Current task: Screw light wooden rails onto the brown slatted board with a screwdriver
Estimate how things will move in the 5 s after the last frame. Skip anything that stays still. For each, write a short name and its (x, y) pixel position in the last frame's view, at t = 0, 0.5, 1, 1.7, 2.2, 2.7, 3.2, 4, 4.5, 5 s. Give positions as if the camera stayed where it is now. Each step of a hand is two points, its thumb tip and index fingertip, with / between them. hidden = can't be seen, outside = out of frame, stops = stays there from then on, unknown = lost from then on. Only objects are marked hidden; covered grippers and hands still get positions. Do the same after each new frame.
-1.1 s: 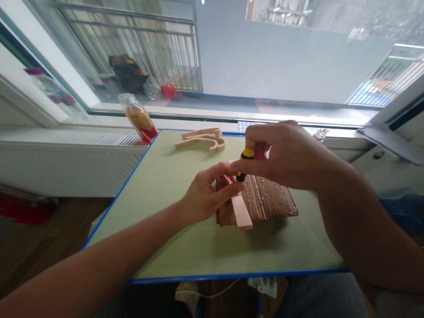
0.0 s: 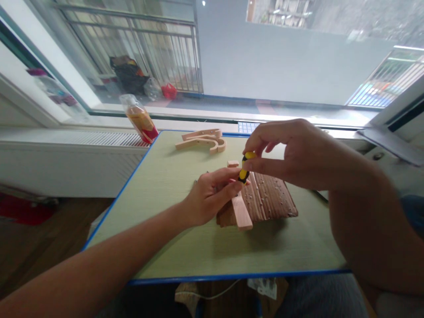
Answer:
left hand: (244, 184)/(249, 181) (249, 186)/(244, 183) (245, 184)/(245, 182) (247, 191)/(246, 187) (244, 192)/(243, 192) (246, 192)/(241, 192) (243, 192)/(244, 190) (249, 187)/(243, 185) (249, 184)/(247, 183) (246, 181)/(248, 180)
right hand: (247, 165)/(250, 162) (233, 159)/(259, 166) (249, 169)/(239, 160) (246, 159)/(270, 163) (242, 155)/(264, 167) (241, 157)/(242, 156) (256, 164)/(242, 157) (237, 160)/(259, 160) (260, 161)/(240, 151) (249, 159)/(248, 156)

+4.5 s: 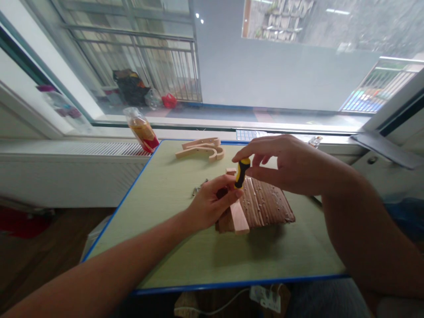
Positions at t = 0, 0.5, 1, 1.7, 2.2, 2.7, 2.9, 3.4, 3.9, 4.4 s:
right hand: (251, 172)/(234, 163) (242, 170)/(242, 167) (233, 171)/(253, 168) (244, 175)/(239, 172) (237, 173)/(246, 172) (243, 173)/(234, 171) (242, 175)/(238, 173) (236, 172)/(249, 170) (248, 173)/(234, 167) (240, 172)/(247, 170)

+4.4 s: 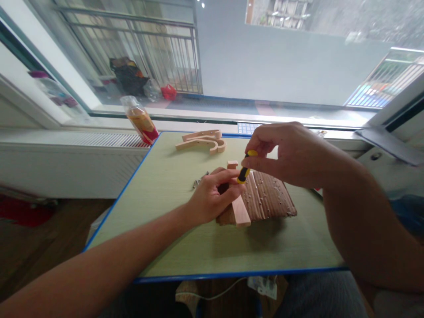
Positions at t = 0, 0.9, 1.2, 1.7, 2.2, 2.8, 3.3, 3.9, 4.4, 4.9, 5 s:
right hand: (246, 161)/(253, 160) (254, 162)/(239, 157) (246, 162)/(244, 158) (238, 162)/(264, 159) (252, 163)/(239, 158) (241, 162)/(264, 159) (238, 159)/(270, 157) (251, 162)/(237, 148) (252, 162)/(239, 156) (247, 164)/(250, 160) (246, 164)/(251, 161)

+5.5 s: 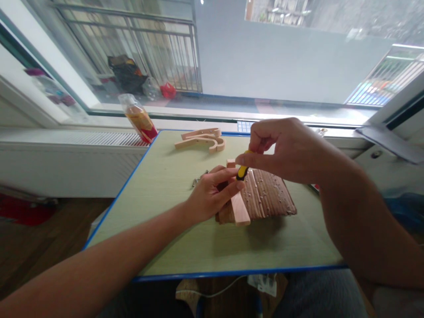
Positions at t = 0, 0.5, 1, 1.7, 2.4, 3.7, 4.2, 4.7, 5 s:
right hand: (241, 160)/(258, 159) (239, 161)/(244, 155) (247, 160)/(240, 158) (241, 162)/(254, 161) (237, 160)/(258, 157) (242, 164)/(244, 161) (241, 162)/(259, 160) (236, 163)/(261, 159) (250, 167)/(236, 156)

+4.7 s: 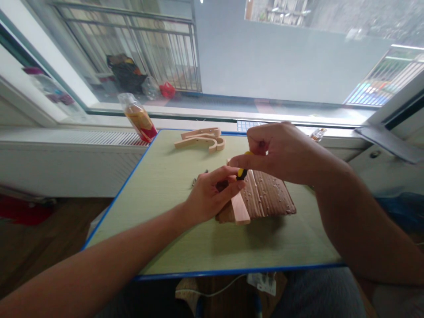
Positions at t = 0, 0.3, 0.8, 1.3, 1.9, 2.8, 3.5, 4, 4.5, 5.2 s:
right hand: (236, 163)/(261, 159) (250, 166)/(236, 156) (250, 167)/(244, 164) (244, 167)/(254, 165) (241, 161)/(262, 159) (249, 163)/(240, 161) (244, 166)/(254, 163) (243, 160)/(263, 160) (251, 163)/(238, 159) (244, 164)/(253, 164)

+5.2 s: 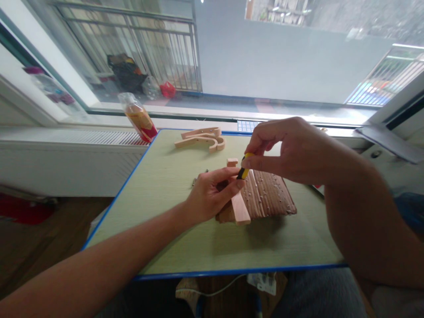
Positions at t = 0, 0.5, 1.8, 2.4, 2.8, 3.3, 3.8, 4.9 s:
right hand: (246, 163)/(255, 163) (239, 162)/(258, 160) (246, 162)/(256, 161) (243, 162)/(256, 157) (255, 161)/(243, 160) (250, 166)/(251, 163) (244, 164)/(263, 162) (249, 168)/(246, 165)

